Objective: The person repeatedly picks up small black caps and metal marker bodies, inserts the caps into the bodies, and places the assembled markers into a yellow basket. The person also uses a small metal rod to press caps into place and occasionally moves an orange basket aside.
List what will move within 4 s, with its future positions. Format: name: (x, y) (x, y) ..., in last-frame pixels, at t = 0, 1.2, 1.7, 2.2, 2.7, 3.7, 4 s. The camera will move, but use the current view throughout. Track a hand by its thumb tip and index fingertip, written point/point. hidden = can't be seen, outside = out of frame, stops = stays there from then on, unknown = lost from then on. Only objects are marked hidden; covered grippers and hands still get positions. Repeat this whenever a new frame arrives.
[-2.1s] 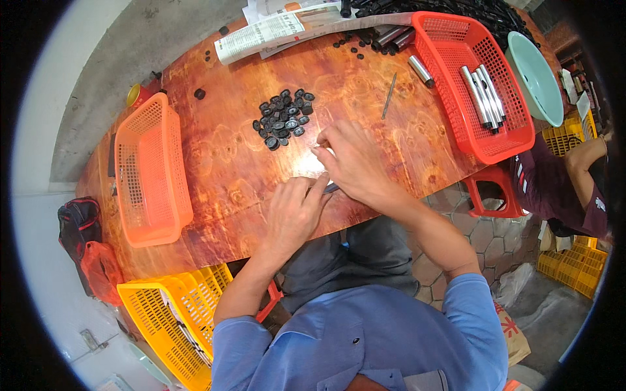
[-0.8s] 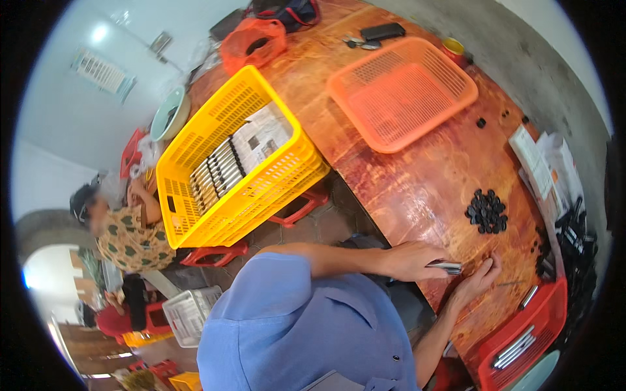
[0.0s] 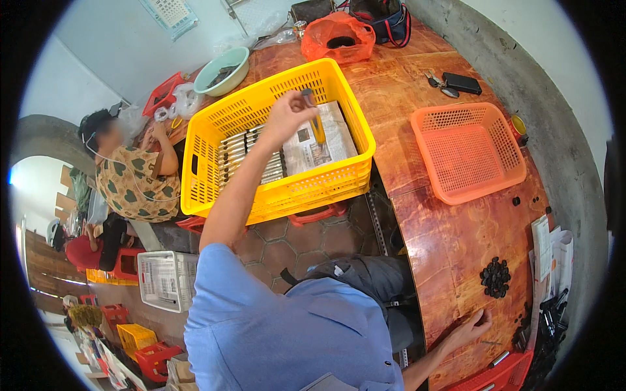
silver metal marker body: (313, 112) (301, 116) (302, 117) (301, 115) (300, 115) hidden hidden
left hand: (316, 111)/(309, 98) (294, 124)/(292, 121) (295, 120)/(295, 117) (322, 125)/(313, 110) (318, 128)/(310, 112) (338, 117)/(342, 108) (414, 254)/(423, 250)
right hand: (482, 311)/(485, 310) (481, 312)/(486, 315) (485, 318)/(492, 321) (487, 317)/(494, 322) (483, 316)/(489, 317) (468, 305)/(476, 304) (460, 313)/(467, 311)

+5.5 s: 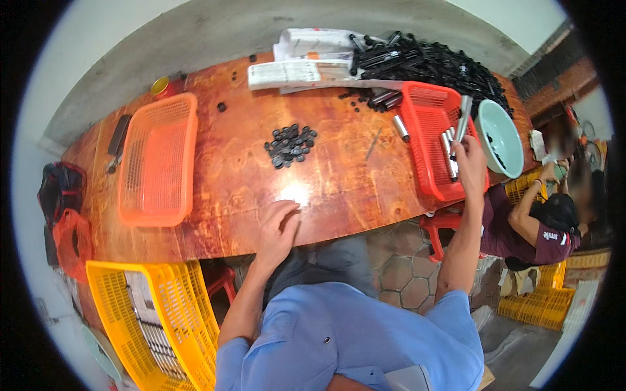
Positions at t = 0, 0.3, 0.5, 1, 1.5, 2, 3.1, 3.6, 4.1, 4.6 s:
silver metal marker body: (463, 121) (324, 199) (293, 205) (294, 206) (295, 206) (295, 208) (290, 213) (296, 232) (299, 235) (307, 212)
small black cap: hidden hidden hidden hidden (314, 167) (315, 170) hidden hidden hidden (314, 187)
left hand: (295, 218)/(296, 208) (314, 201)/(314, 183) (289, 199)/(293, 190) (289, 199)/(293, 185) (292, 198)/(294, 184) (293, 200)/(297, 188) (282, 206)/(286, 192) (289, 207)/(305, 211) (298, 209)/(310, 213) (308, 214)/(313, 207)
right hand: (456, 142)/(457, 139) (332, 219)/(326, 213) (317, 208)/(315, 205) (301, 161)/(305, 154) (317, 160)/(318, 154) (316, 173)/(313, 161) (298, 213)/(291, 200) (297, 201)/(295, 195) (299, 202)/(297, 195) (318, 191)/(312, 179)

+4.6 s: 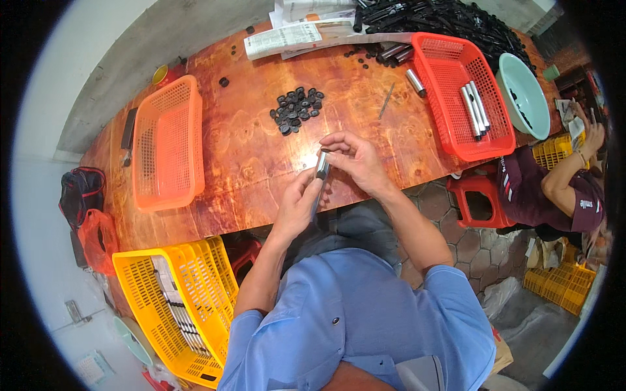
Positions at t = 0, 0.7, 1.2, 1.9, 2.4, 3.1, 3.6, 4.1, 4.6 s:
silver metal marker body: (319, 178) (314, 159) (317, 164) (314, 167) (319, 169) (313, 184) (317, 187) (305, 172) (300, 167)
small black cap: (324, 151) (331, 149) (334, 157) hidden hidden (313, 169) (316, 174) (301, 162) (300, 162)
left hand: (319, 180)/(326, 172) (313, 170)/(311, 149) (316, 177)/(313, 157) (317, 175)/(314, 157) (314, 182)/(315, 162) (315, 188)/(320, 173) (325, 193)/(321, 172) (311, 175)/(312, 162) (308, 168)/(295, 151)
right hand: (327, 155)/(321, 143) (331, 153)/(326, 145) (335, 161)/(333, 153) (320, 130)/(329, 111) (320, 136)/(328, 112) (335, 121)/(337, 113) (333, 122)/(335, 116) (332, 124)/(333, 121) (331, 125)/(332, 121)

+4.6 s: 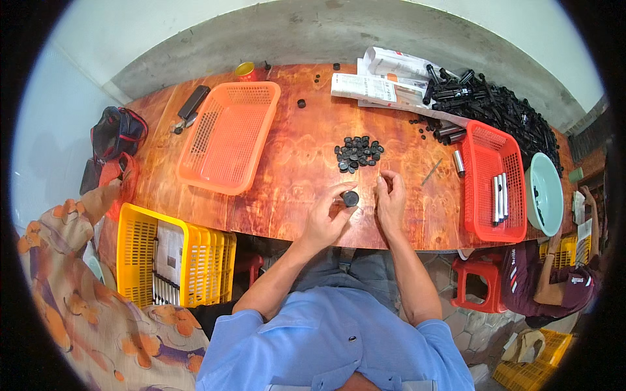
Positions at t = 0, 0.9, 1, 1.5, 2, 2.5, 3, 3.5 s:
silver metal marker body: (348, 202) (307, 188) (308, 186) (305, 183) (295, 177) (291, 174) (295, 177) (299, 169)
small black cap: (350, 198) (333, 173) (331, 171) (329, 169) (316, 163) (310, 157) (313, 156) (317, 150)
left hand: (355, 206)/(350, 188) (303, 200)/(296, 187) (299, 200)/(291, 186) (294, 198)/(289, 184) (284, 190)/(278, 182) (282, 187)/(277, 180) (289, 188)/(283, 182) (292, 178)/(287, 174)

